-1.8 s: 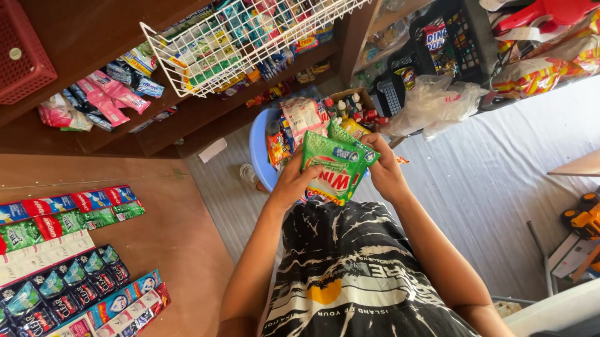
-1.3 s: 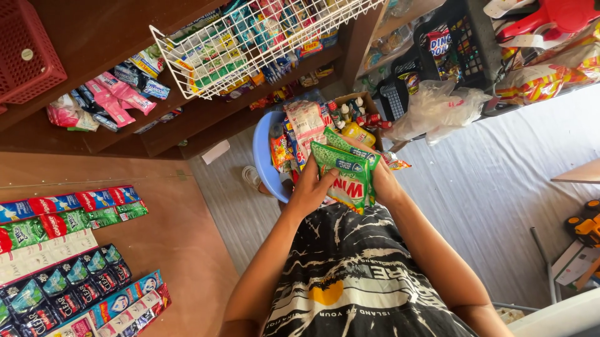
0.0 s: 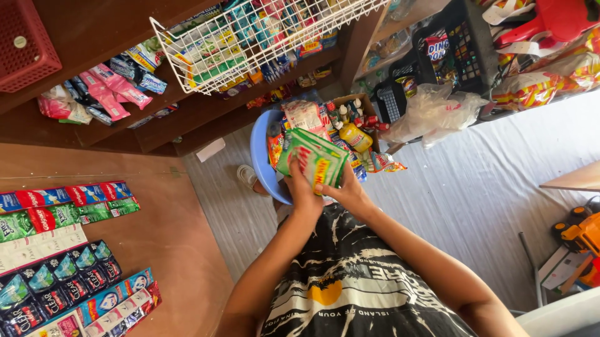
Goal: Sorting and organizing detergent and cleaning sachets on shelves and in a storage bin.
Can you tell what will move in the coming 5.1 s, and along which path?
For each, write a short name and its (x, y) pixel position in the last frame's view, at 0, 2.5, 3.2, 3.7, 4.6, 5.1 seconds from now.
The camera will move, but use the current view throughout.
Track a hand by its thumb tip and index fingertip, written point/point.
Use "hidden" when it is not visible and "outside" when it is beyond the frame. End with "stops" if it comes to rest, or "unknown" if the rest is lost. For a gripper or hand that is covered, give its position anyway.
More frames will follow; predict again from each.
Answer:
green Wings detergent sachet strip: (313, 161) (260, 146) (216, 130) (173, 96) (146, 101) (167, 100)
left hand: (294, 158)/(301, 151) (257, 156)/(240, 145) (230, 141)/(225, 126) (184, 117)/(203, 110) (199, 136)/(202, 103) (194, 108)/(213, 112)
right hand: (316, 187)/(328, 155) (503, 286)/(478, 280) (244, 152)/(251, 130) (206, 146)/(224, 123) (194, 113)/(210, 98) (191, 121)/(228, 100)

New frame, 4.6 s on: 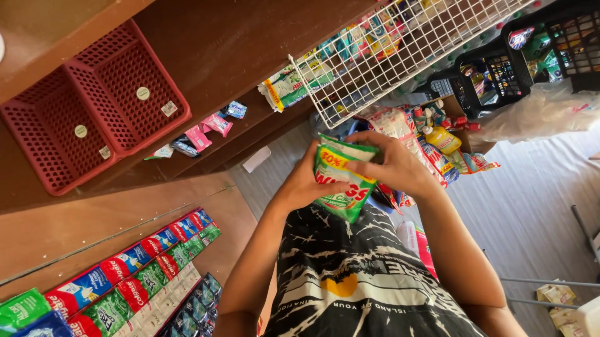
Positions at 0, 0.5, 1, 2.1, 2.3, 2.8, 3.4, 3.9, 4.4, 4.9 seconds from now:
green Wings detergent sachet strip: (344, 178) (334, 162) (325, 136) hidden hidden outside outside hidden hidden hidden
pink Wings detergent sachet strip: (401, 134) (401, 134) (401, 134) (401, 134) (401, 134) (401, 134) (401, 134) (401, 134) (389, 144) (387, 145)
left hand: (347, 189)/(335, 147) (316, 150)/(325, 147) (327, 141)/(303, 123) outside (223, 0)/outside (251, 28)/(225, 21) (430, 161)/(443, 151) (422, 168)/(429, 170) (431, 199)/(419, 188) (432, 201)/(425, 193)
right hand: (351, 169)/(348, 143) (335, 173)/(353, 139) (339, 152)/(349, 117) (396, 163)/(393, 141) (379, 163)/(375, 141) (401, 178)/(394, 178) (442, 187)/(440, 157) (436, 187)/(432, 175) (422, 186)/(424, 182) (418, 192)/(420, 184)

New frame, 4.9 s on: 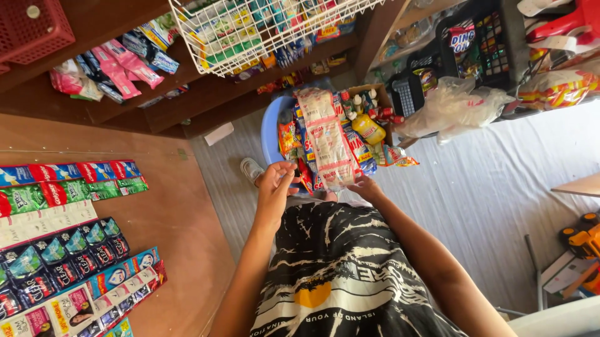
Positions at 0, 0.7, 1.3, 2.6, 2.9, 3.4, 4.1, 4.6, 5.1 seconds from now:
pink Wings detergent sachet strip: (327, 139) (326, 141) (328, 140) (314, 142) (324, 143) (315, 149) (302, 148) (283, 157) (275, 152)
left hand: (291, 172)/(291, 165) (301, 173)/(302, 168) (301, 174)/(302, 169) (321, 194)/(312, 173) (319, 202)/(322, 179) (304, 206)/(301, 186) (252, 181)/(259, 169) (256, 167)/(265, 161) (227, 122)/(248, 114)
right hand: (347, 187)/(355, 181) (347, 185)/(352, 183) (352, 181)/(355, 182) (335, 145)/(326, 142) (338, 124)/(326, 122) (334, 165)/(346, 148) (293, 190)/(297, 185) (279, 200)/(283, 187) (309, 202)/(312, 196)

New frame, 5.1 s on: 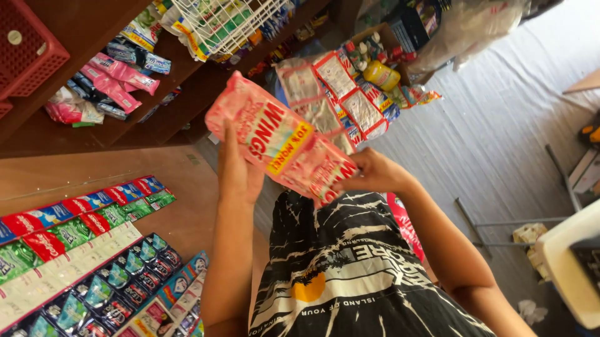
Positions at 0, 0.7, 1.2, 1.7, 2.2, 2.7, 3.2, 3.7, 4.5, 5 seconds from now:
pink Wings detergent sachet strip: (286, 140) (339, 167) (326, 160) (360, 175) (325, 162) (318, 161) (308, 159) (288, 142) (322, 173) (327, 170)
left hand: (228, 120)/(248, 105) (329, 188)/(338, 181) (291, 164)/(291, 148) (339, 209)/(340, 160) (302, 156)/(311, 134) (297, 155)/(320, 144) (297, 166)/(310, 146) (281, 161)/(285, 137) (260, 145)/(276, 130) (265, 148)/(280, 134)
right hand: (337, 187)/(337, 179) (376, 180)/(357, 175) (379, 183)/(359, 175) (387, 193)/(381, 181) (350, 174)/(346, 163) (336, 154)/(341, 139) (334, 153)/(338, 143) (332, 170)/(325, 139) (359, 193)/(356, 154) (361, 188)/(352, 154)

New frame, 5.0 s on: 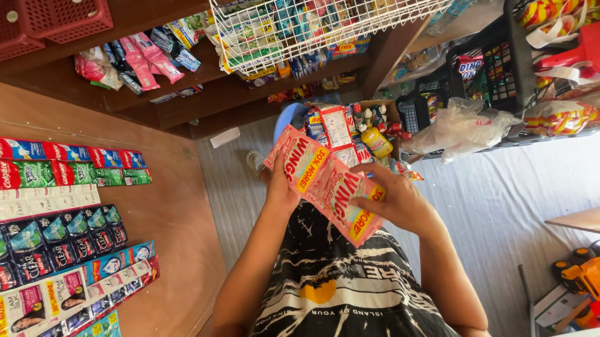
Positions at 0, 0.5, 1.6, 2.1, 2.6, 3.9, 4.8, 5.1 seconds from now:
pink Wings detergent sachet strip: (328, 184) (341, 192) (332, 220) (359, 161) (307, 159) (302, 158) (310, 172) (334, 189)
left hand: (280, 152)/(297, 146) (331, 176)/(337, 166) (341, 215)/(349, 167) (304, 195)/(304, 159) (295, 170)/(314, 151) (273, 157)/(274, 143) (279, 160)/(297, 153) (308, 176)/(326, 175)
right hand: (355, 202)/(356, 171) (356, 185)/(358, 173) (350, 194)/(346, 173) (394, 149)/(433, 128) (342, 199)/(359, 141) (333, 190)/(341, 171) (344, 204)/(341, 194) (343, 201)/(372, 160)

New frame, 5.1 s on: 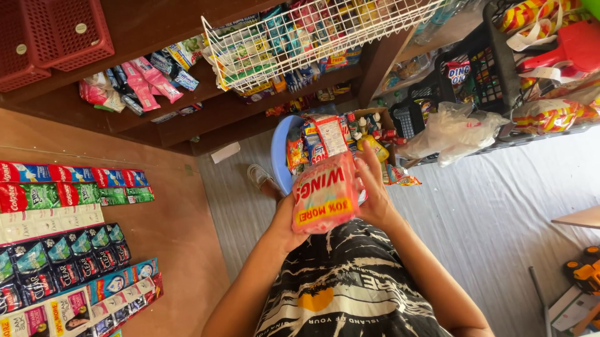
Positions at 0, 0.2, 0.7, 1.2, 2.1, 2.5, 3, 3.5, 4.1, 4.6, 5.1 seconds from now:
pink Wings detergent sachet strip: (325, 194) (326, 205) (329, 185) (319, 174) (311, 186) (320, 198) (314, 177) (318, 175) (323, 180) (317, 169) (322, 177)
left hand: (300, 183)/(318, 181) (301, 182)/(322, 184) (309, 219)/(299, 160) (336, 204)/(304, 159) (289, 168)/(288, 158) (304, 180)/(313, 173) (300, 180)/(309, 171) (318, 186)/(317, 169) (282, 183)/(302, 164) (296, 186)/(317, 174) (319, 194)/(307, 167)
right hand: (334, 204)/(358, 163) (333, 213)/(341, 184) (347, 181)/(342, 170) (340, 173)/(340, 156) (350, 205)/(347, 180) (351, 207)/(347, 184) (353, 192)/(354, 179) (371, 181)/(355, 170) (364, 197)/(354, 182) (343, 193)/(348, 182) (350, 174)/(348, 155)

